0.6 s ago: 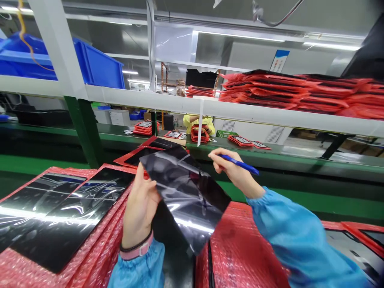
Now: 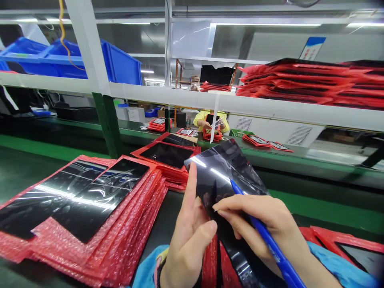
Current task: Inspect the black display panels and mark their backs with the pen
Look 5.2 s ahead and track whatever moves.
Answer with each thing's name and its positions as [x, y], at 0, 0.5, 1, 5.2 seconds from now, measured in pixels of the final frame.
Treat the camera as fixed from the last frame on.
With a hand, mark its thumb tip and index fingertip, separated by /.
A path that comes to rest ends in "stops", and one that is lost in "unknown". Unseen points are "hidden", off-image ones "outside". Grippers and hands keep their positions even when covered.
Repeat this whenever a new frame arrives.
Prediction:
blue pen: [267, 238] [258, 244] [261, 245] hidden
left hand: [215, 216]/[189, 165] [218, 232]/[193, 166] [225, 236]/[196, 169] [290, 145]/[287, 135]
right hand: [223, 210]/[216, 216] [228, 223]/[213, 223] [221, 220]/[215, 219] unknown

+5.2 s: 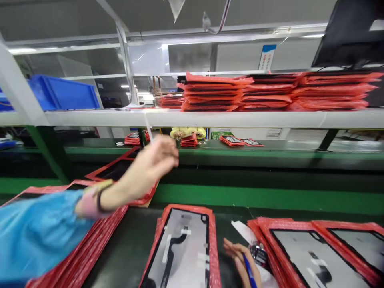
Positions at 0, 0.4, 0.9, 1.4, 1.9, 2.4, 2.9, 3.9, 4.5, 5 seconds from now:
blue pen: hidden [216, 275] [214, 268] [219, 274] [235, 270] [241, 263] [242, 267] [242, 246] [234, 236] [233, 255]
black display panel: [180, 252] outside outside [161, 278] [158, 211] [153, 206] [146, 206] [155, 208] [155, 211] [162, 207]
left hand: [174, 155]/[173, 147] [155, 259]/[151, 256] [166, 247]/[152, 248] [162, 232]/[164, 220] [166, 193]/[165, 177] [166, 197]/[164, 180] [163, 196]/[163, 179] [164, 202]/[164, 184] [176, 220]/[194, 216] [165, 200]/[166, 204]

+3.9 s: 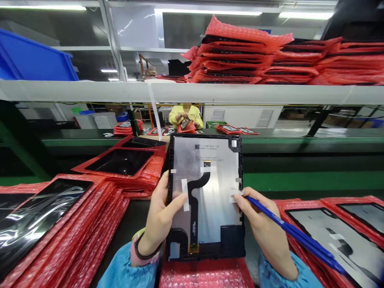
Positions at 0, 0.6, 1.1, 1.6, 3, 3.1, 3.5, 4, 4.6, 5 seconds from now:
blue pen: [294, 232] [294, 223] [287, 244] [274, 235] [307, 255] [304, 247] [294, 248] [282, 258] [258, 246] [296, 252]
black display panel: [205, 197] [215, 201] [228, 195] [201, 184] [189, 199] [192, 198] [202, 212] [213, 218] [205, 216] [216, 224]
left hand: [187, 190]/[180, 171] [204, 211]/[227, 204] [188, 188]/[189, 193] [157, 169]/[158, 167] [138, 172]/[136, 177] unknown
right hand: [233, 193]/[238, 204] [271, 200]/[229, 199] [262, 219]/[233, 189] [237, 205]/[227, 179] [239, 216]/[228, 245] [239, 215]/[228, 236] [232, 213]/[221, 219] [221, 242]/[211, 210] [220, 251]/[237, 217] [241, 238]/[260, 243]

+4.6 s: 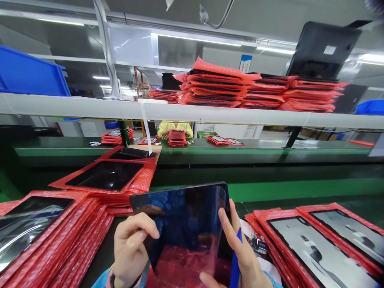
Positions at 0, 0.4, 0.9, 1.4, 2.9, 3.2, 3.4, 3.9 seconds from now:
blue pen: [236, 260] [264, 263] [280, 251] [258, 224] [272, 230] [272, 229] [253, 218] [235, 225]
black display panel: [183, 236] [190, 245] [193, 245] [201, 238] [183, 254] [183, 256] [182, 256] [189, 277]
left hand: [146, 226]/[155, 237] [153, 230]/[162, 247] [169, 244]/[170, 225] unknown
right hand: [204, 268]/[217, 233] [223, 253]/[234, 257] [249, 235]/[265, 243] [237, 214]/[247, 205] [239, 209]/[246, 199] [235, 202]/[243, 196] [222, 203]/[232, 188] [210, 215]/[214, 203]

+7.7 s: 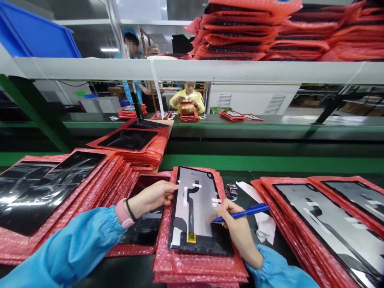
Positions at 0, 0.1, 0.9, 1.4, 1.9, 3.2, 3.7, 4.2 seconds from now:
blue pen: [241, 214] [241, 213] [290, 205] [254, 189] [263, 185] hidden hidden [256, 202]
black display panel: [199, 210] [200, 209] [198, 172] [196, 170] [197, 171] [215, 181] [217, 174] [205, 167]
left hand: [184, 191]/[181, 192] [189, 194]/[187, 192] [181, 156]/[178, 142] [180, 156]/[176, 142] [180, 154]/[179, 144] [201, 202]/[216, 191] [183, 173]/[184, 174] [160, 149]/[162, 150]
right hand: [216, 204]/[224, 219] [217, 201]/[221, 217] [247, 167]/[236, 166] [220, 167]/[227, 180] [223, 168]/[221, 174] unknown

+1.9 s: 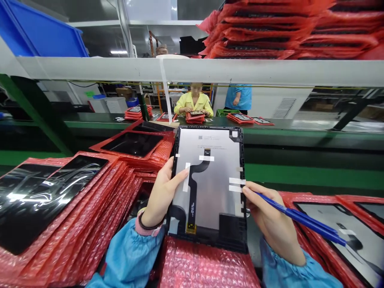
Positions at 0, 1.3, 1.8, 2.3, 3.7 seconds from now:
blue pen: [300, 218] hidden hidden [298, 248] [308, 245]
black display panel: [208, 186] [231, 201] [234, 194] [219, 183] [194, 200]
left hand: [190, 167]/[189, 155] [217, 234]/[238, 222] [194, 193]/[196, 196] [166, 161]/[169, 162] [154, 155]/[153, 158]

